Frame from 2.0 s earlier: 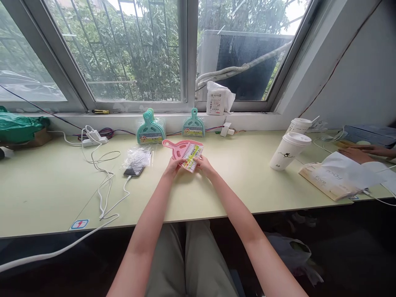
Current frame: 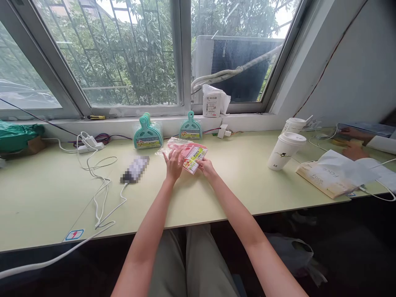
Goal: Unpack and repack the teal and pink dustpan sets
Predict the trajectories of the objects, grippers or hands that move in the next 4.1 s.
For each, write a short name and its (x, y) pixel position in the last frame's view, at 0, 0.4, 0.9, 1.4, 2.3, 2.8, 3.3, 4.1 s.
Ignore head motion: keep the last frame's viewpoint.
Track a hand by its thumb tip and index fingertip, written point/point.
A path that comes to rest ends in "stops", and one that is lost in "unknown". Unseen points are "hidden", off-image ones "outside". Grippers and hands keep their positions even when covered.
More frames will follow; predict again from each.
pink dustpan and brush set: (191, 154) (188, 153) (191, 151) (193, 148) (179, 153) (175, 155) (175, 157) (184, 158)
clear plastic packaging bag: (174, 148) (173, 141) (178, 143) (187, 145) (177, 153) (174, 155) (174, 158) (182, 159)
left hand: (185, 157)/(182, 148) (179, 152)/(177, 146) (187, 157)/(186, 148) (191, 156)/(190, 149) (173, 159)/(176, 155) (170, 159)/(171, 156) (170, 162)/(172, 158) (176, 167)/(179, 163)
right hand: (195, 160)/(196, 157) (193, 158)/(195, 155) (194, 157)/(197, 154) (196, 154)/(199, 151) (193, 164)/(184, 160) (194, 164)/(185, 159) (196, 164)/(189, 162) (197, 157)/(200, 158)

